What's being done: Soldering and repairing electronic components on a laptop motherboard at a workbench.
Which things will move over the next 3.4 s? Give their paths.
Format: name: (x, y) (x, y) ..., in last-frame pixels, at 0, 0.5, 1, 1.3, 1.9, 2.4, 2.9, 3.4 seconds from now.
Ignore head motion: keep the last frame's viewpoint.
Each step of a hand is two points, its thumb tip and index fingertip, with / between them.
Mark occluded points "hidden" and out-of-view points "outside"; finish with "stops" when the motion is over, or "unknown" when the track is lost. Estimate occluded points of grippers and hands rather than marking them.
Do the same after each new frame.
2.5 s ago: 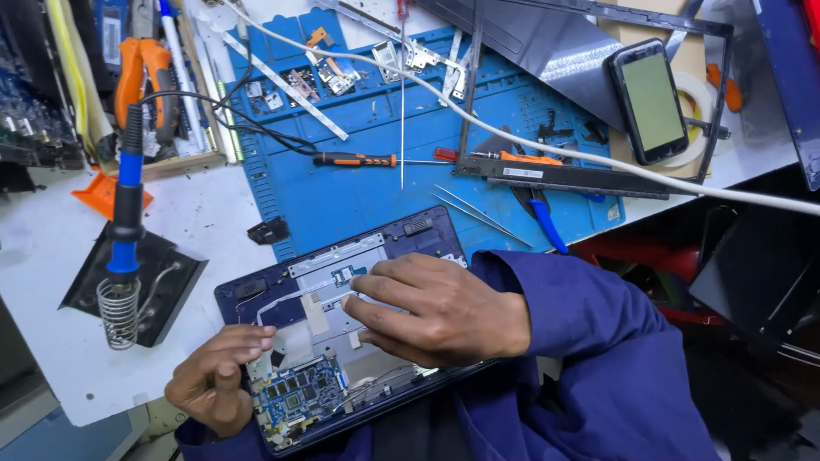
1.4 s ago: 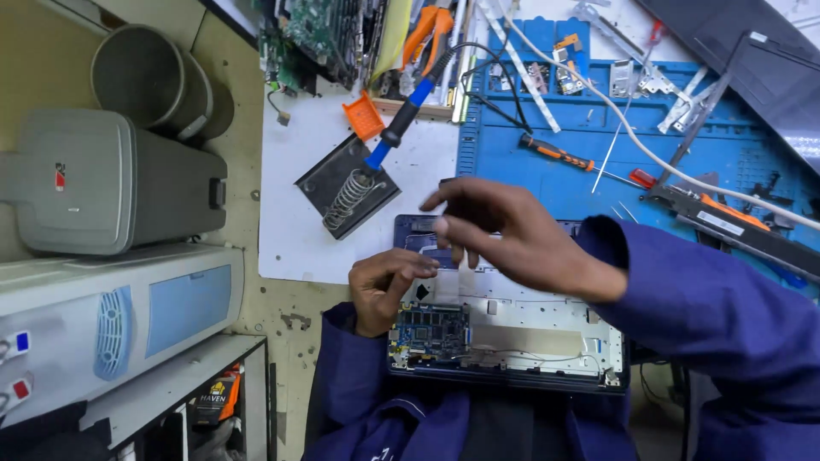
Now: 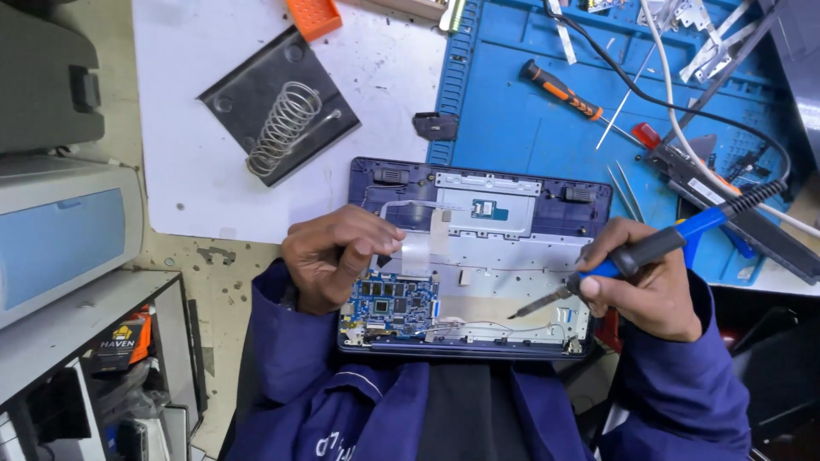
blue and black soldering iron: (651, 248) (618, 248) (812, 257) (736, 236) (732, 224) (707, 228) (729, 252) (513, 6)
small black plastic piece: (436, 125) (436, 125) (436, 125) (436, 125) (462, 130) (560, 197) (604, 320) (545, 348)
left hand: (369, 244)/(389, 248) (374, 247)/(392, 256) (438, 308)/(441, 265) (472, 217)/(509, 125) (421, 122)/(462, 121) (555, 191)/(596, 194) (612, 375)/(626, 373) (552, 394)/(547, 389)
right hand: (580, 282)/(586, 271) (568, 291)/(581, 286) (758, 274)/(752, 251) (673, 253)/(684, 229) (675, 225)/(688, 211) (641, 228)/(663, 210) (689, 255)/(686, 238) (484, 34)/(464, 41)

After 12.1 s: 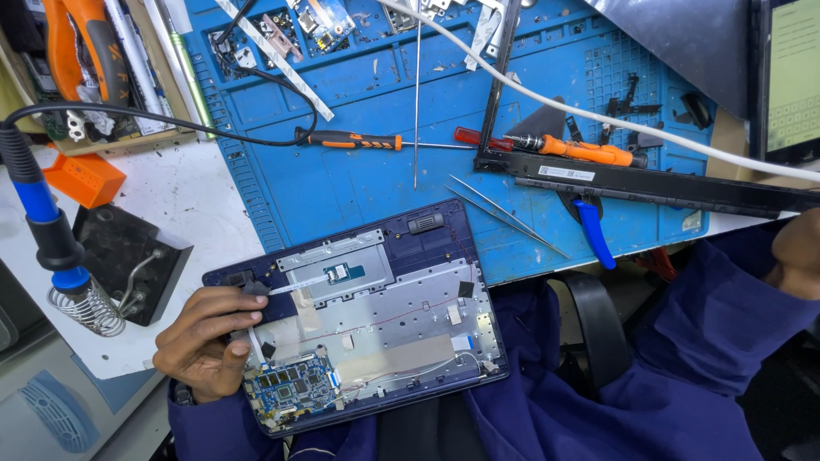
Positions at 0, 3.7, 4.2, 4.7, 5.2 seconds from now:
small black plastic piece: (254, 291) (244, 291) (245, 293) (243, 294) (299, 379)
left hand: (244, 343)/(252, 315) (235, 342)/(244, 316) (235, 345)/(244, 319) (249, 328)/(243, 313) (301, 407)/(307, 415)

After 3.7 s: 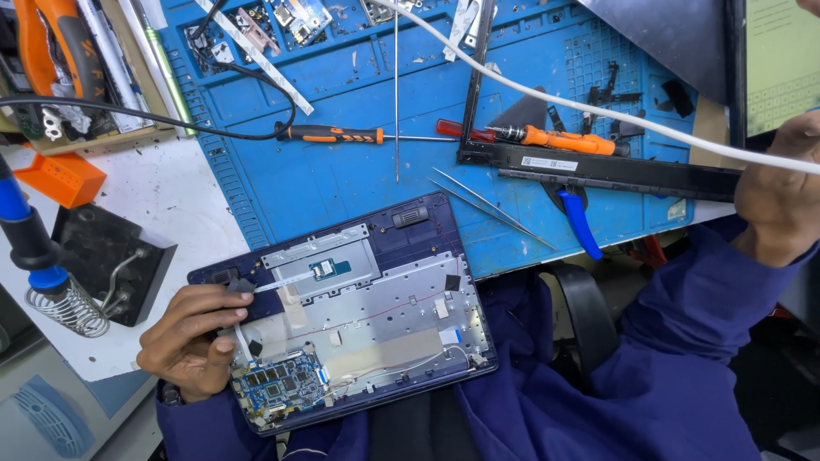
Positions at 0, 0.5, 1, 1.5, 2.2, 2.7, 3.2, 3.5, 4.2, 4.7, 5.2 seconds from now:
small black plastic piece: (238, 287) (239, 289) (237, 289) (295, 373) (323, 385) (340, 392) (284, 376) (246, 332) (230, 331) stops
left hand: (230, 338)/(239, 312) (230, 341)/(240, 315) (244, 324)/(237, 308) (297, 402)/(303, 409) (351, 447)/(361, 432) (323, 398)/(327, 403) (282, 377)/(279, 378) (233, 334)/(225, 331) (218, 335)/(210, 331) stops

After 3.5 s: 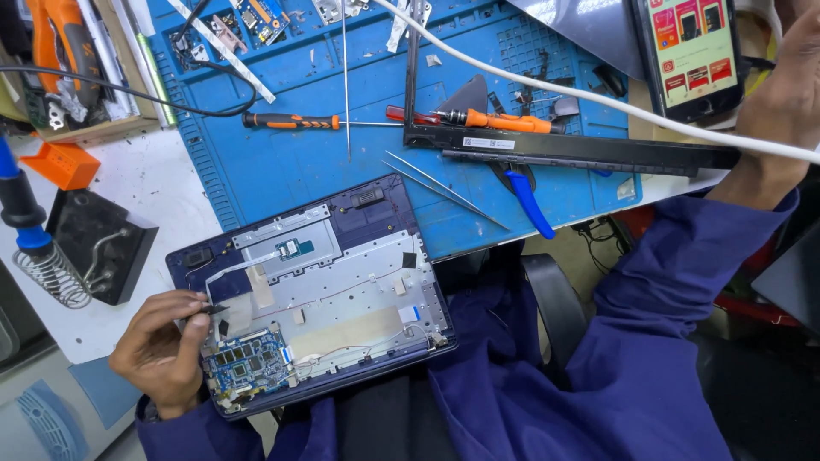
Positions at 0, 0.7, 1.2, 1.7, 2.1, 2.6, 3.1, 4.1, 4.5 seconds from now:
right hand: (808, 29)/outside (815, 35)/outside (810, 81)/(726, 44) (767, 67)/(705, 27) (788, 74)/(731, 30) (790, 102)/(749, 29) (774, 96)/(743, 32) (783, 84)/(748, 30) (781, 86)/(748, 28)

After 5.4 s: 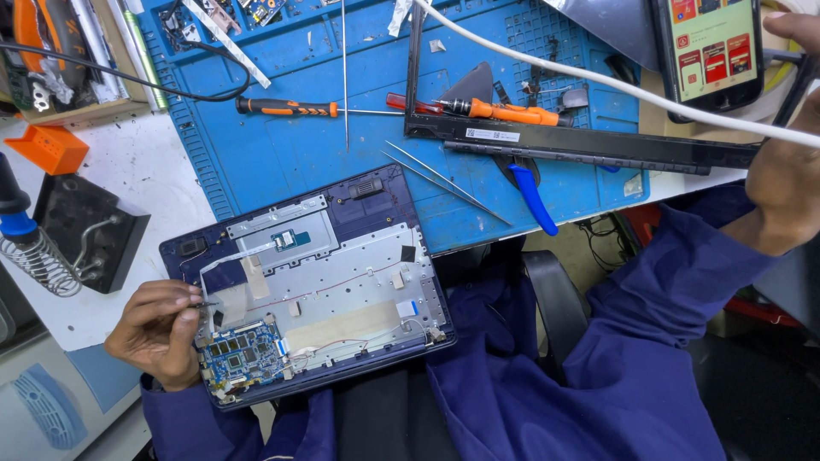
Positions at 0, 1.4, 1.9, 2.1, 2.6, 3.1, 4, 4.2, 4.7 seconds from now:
blue and black soldering iron: (8, 192) (8, 192) (8, 192) (8, 192) outside (220, 168) (398, 224) (370, 235) (494, 230)
small black plastic piece: (208, 303) (208, 302) (210, 302) (208, 303) (202, 307) (189, 304) (192, 297) (198, 305) (197, 292)

